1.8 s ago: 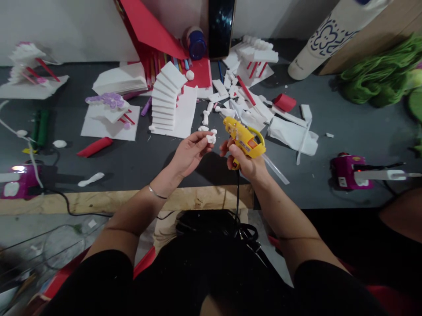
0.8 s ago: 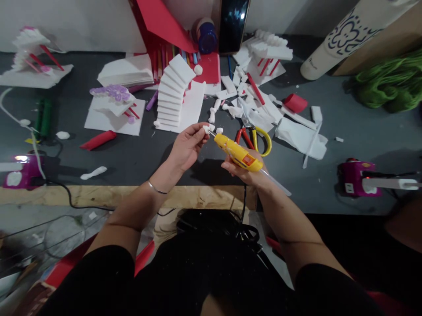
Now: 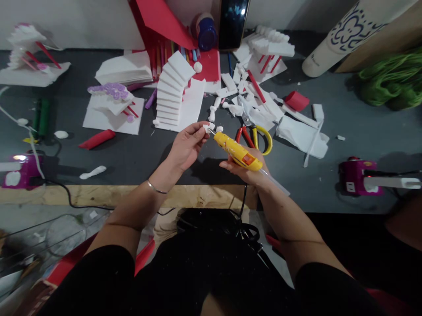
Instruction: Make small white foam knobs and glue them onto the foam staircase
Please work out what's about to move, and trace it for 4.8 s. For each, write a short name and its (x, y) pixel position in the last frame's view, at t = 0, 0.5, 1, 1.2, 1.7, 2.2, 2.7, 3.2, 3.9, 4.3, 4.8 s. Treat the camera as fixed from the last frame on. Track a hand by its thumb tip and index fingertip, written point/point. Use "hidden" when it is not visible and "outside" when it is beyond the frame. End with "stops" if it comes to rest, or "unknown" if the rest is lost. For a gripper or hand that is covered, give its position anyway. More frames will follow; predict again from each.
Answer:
yellow hot glue gun: (239, 153) (238, 153) (237, 140) (230, 141) (224, 146) (231, 144) stops
small white foam knob: (207, 128) (203, 126) (188, 117) hidden hidden hidden hidden (181, 125) stops
white foam staircase on base: (177, 93) (177, 93) (177, 93) (177, 93) (177, 93) (177, 93) (199, 105) (203, 105) stops
left hand: (210, 127)/(206, 127) (205, 124)/(201, 124) (191, 117)/(186, 113) (163, 107)/(154, 106) (157, 118)/(156, 116) (156, 117)/(158, 117) (176, 125)/(179, 124) (178, 128)/(181, 128) (177, 128)/(183, 127) (176, 127)/(181, 128) (176, 129)/(178, 131)
right hand: (215, 164)/(231, 166) (216, 163)/(232, 164) (220, 154)/(228, 140) (225, 155)/(227, 135) (230, 160)/(226, 136) (184, 141)/(178, 136) (202, 150)/(196, 141) (203, 150)/(198, 141) (204, 151)/(199, 142) (204, 152)/(198, 142) (200, 150)/(195, 140)

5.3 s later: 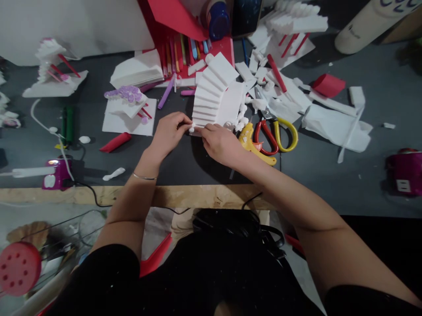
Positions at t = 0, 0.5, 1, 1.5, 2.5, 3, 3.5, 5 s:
small white foam knob: (193, 126) (194, 125) (193, 126) (193, 126) (193, 126) (192, 126) (193, 126) (173, 130)
left hand: (188, 127)/(192, 128) (193, 126)/(194, 126) (192, 126)/(194, 127) (190, 121)/(193, 123) (185, 126)/(192, 123) (187, 133)/(194, 128) (185, 134)/(193, 126) (216, 121)/(226, 120)
right hand: (204, 138)/(194, 130) (204, 137)/(194, 130) (204, 137)/(194, 129) (204, 138)/(194, 129) (205, 138)/(193, 129) (204, 138)/(194, 129) (205, 137)/(194, 129) (257, 145)/(256, 134)

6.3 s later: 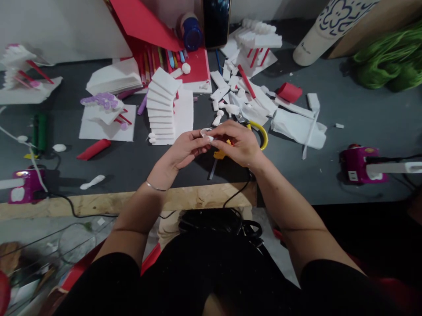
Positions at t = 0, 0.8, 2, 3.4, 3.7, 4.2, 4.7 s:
small twisted white foam strip: (208, 137) (211, 140) (213, 142) (211, 135) (219, 134) (213, 136) (219, 142)
left hand: (215, 140)/(211, 139) (209, 130)/(200, 127) (212, 138)/(209, 142) (205, 133)/(198, 135) (224, 147)/(218, 131) (223, 138)/(212, 139) (222, 144)/(220, 137)
right hand: (209, 142)/(206, 137) (211, 144)/(215, 142) (208, 149)/(212, 137) (217, 137)/(220, 133) (213, 140)/(219, 136) (217, 139)/(218, 137) (218, 142)/(217, 145)

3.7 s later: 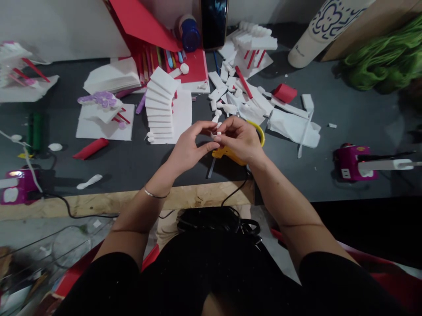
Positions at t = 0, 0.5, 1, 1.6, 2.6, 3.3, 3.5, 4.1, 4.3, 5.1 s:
small twisted white foam strip: (218, 133) (212, 134) (217, 140) (212, 135) (209, 138) (211, 138) (212, 142) (208, 136) (211, 135) (211, 142)
left hand: (222, 146)/(216, 130) (221, 137)/(211, 138) (221, 143)/(218, 136) (216, 138)/(209, 139) (214, 142)/(210, 139) (213, 139)/(213, 136) (215, 143)/(216, 137) (213, 140)/(208, 139) (213, 139)/(211, 136) (213, 144)/(213, 137)
right hand: (212, 139)/(218, 135) (216, 137)/(216, 136) (217, 140)/(216, 144) (213, 137)/(213, 138) (211, 137)/(212, 144) (213, 139)/(210, 143) (212, 143)/(211, 148) (208, 141)/(210, 142) (211, 139)/(211, 141) (212, 144)/(209, 148)

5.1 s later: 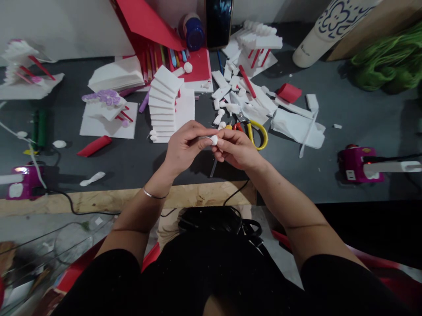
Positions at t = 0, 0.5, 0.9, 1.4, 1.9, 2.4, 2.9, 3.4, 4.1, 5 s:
small twisted white foam strip: (214, 140) (212, 134) (216, 131) (216, 137) (212, 137) (215, 132) (215, 137) (212, 138) (215, 132) (214, 135)
left hand: (216, 142)/(216, 135) (217, 141)/(213, 135) (214, 135)/(209, 136) (216, 139)/(211, 138) (216, 138)/(213, 137) (214, 137)/(212, 132) (218, 139)/(210, 141) (216, 140)/(214, 137) (214, 138)/(209, 133) (214, 138)/(206, 135)
right hand: (216, 142)/(212, 146) (212, 138)/(214, 139) (219, 133)/(216, 137) (217, 139)/(213, 142) (215, 138)/(212, 141) (218, 134)/(216, 140) (216, 138)/(212, 142) (214, 140)/(212, 145) (217, 134)/(216, 138) (216, 140)/(213, 141)

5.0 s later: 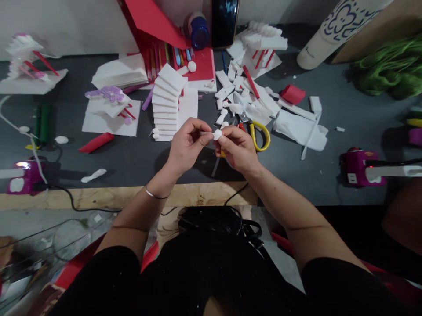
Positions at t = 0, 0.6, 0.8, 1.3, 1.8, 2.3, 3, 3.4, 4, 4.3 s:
left hand: (217, 137)/(209, 134) (220, 141)/(220, 138) (217, 134)/(214, 132) (215, 135)/(215, 132) (216, 133)/(213, 136) (219, 136)/(212, 136) (220, 138)/(218, 133) (218, 138)/(216, 138) (221, 147)/(214, 140) (219, 144)/(217, 140)

